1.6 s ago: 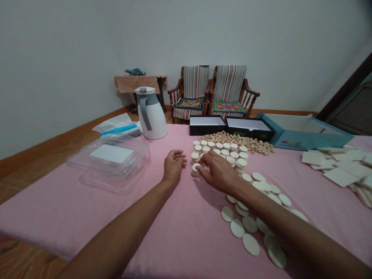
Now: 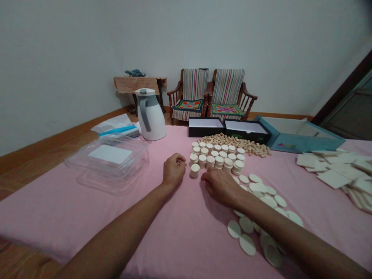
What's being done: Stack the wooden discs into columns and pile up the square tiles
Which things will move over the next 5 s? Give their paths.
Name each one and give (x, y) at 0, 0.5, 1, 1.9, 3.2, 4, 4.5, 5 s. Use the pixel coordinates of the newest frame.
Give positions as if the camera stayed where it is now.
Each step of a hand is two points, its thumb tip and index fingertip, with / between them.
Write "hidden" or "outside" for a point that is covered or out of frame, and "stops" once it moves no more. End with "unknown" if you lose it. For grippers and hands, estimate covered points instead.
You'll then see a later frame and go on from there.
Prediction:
round wooden disc: hidden hidden hidden (234, 180) (205, 175) (205, 175) hidden hidden
round wooden disc: hidden hidden hidden (229, 197) (229, 197) (217, 186) (205, 173) (204, 174)
left hand: (183, 165)/(186, 161) (184, 168)/(188, 167) (184, 167)/(188, 165) (186, 163)/(189, 158) (199, 186)/(206, 184) (199, 187)/(207, 185) (196, 187)/(202, 190) unknown
right hand: (208, 181)/(206, 185) (202, 179)/(196, 178) (206, 179)/(200, 178) (238, 183)/(232, 180) (238, 194)/(231, 188) (223, 189)/(216, 187) (204, 176)/(206, 171) (215, 178)/(214, 183)

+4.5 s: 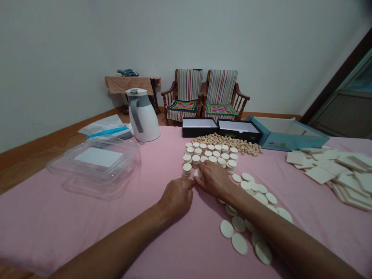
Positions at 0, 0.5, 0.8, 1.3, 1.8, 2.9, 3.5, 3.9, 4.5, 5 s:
round wooden disc: hidden hidden hidden hidden hidden hidden hidden (222, 196) (215, 191) (200, 174)
right hand: (197, 176)/(200, 172) (208, 178)/(208, 184) (207, 177)/(205, 181) (206, 179)/(203, 181) (206, 178)/(205, 181) (208, 179)/(199, 175) (203, 181)/(196, 178) (229, 195)/(222, 192) (219, 197)/(213, 190) (201, 179)/(200, 171)

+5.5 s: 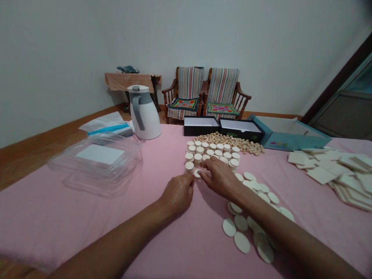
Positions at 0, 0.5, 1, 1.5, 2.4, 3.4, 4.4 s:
round wooden disc: hidden (227, 184) (208, 172) (198, 170) (199, 171) (199, 171) hidden
round wooden disc: hidden hidden hidden (239, 177) (239, 177) (213, 178) (199, 170)
left hand: (189, 185)/(194, 188) (188, 185)/(195, 185) (189, 185)/(198, 179) (189, 185)/(197, 181) (189, 185)/(196, 182) (190, 184)/(197, 182) (190, 185)/(199, 185)
right hand: (202, 171)/(204, 170) (232, 185)/(231, 181) (211, 178)/(207, 171) (201, 173)/(198, 167) (238, 178)/(242, 176) (217, 183)/(213, 178) (234, 181)/(230, 179)

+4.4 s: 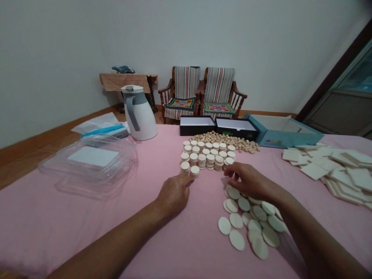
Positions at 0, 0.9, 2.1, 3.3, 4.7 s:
round wooden disc: (227, 206) (227, 206) (211, 195) (195, 167) hidden
round wooden disc: hidden hidden hidden (223, 188) (196, 166)
right hand: (229, 180)/(226, 178) (221, 185)/(218, 186) (216, 198)/(210, 192) (223, 184)/(224, 180) (206, 170)/(201, 165)

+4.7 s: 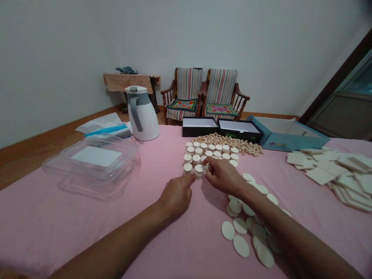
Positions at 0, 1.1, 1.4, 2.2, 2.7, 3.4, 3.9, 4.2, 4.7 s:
round wooden disc: hidden (234, 195) (234, 195) (223, 186) (200, 168) stops
round wooden disc: hidden hidden hidden hidden hidden hidden (244, 203) (245, 204) (217, 178)
left hand: (186, 189)/(197, 182) (186, 188)/(195, 181) (186, 189)/(192, 189) stops
right hand: (210, 172)/(204, 166) (215, 171)/(210, 167) (244, 195)/(231, 191) (227, 189)/(220, 184) (202, 171)/(200, 167) (208, 181)/(202, 180) (236, 185)/(230, 186) (248, 218)/(229, 207) (218, 182)/(218, 176)

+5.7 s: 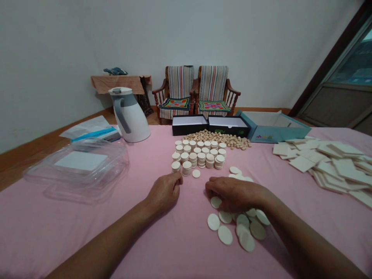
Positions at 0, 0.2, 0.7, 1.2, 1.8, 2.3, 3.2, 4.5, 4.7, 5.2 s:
round wooden disc: (216, 202) (212, 197) (211, 197) (198, 172) (197, 173) (197, 173) hidden hidden hidden hidden
round wooden disc: (213, 222) (213, 222) (213, 222) (213, 222) (213, 222) (204, 192) (198, 171) stops
round wooden disc: (225, 235) (225, 235) (225, 235) (225, 235) (225, 235) (225, 235) (225, 235) (218, 201) (213, 193) (205, 183)
right hand: (225, 208)/(214, 201) (218, 198)/(208, 195) (224, 199)/(207, 199) (200, 176)/(199, 172) (220, 232)/(210, 212) (210, 197)/(200, 189) (204, 176)/(196, 171) (220, 208)/(216, 199) (214, 199)/(213, 192) (209, 187)/(202, 183)

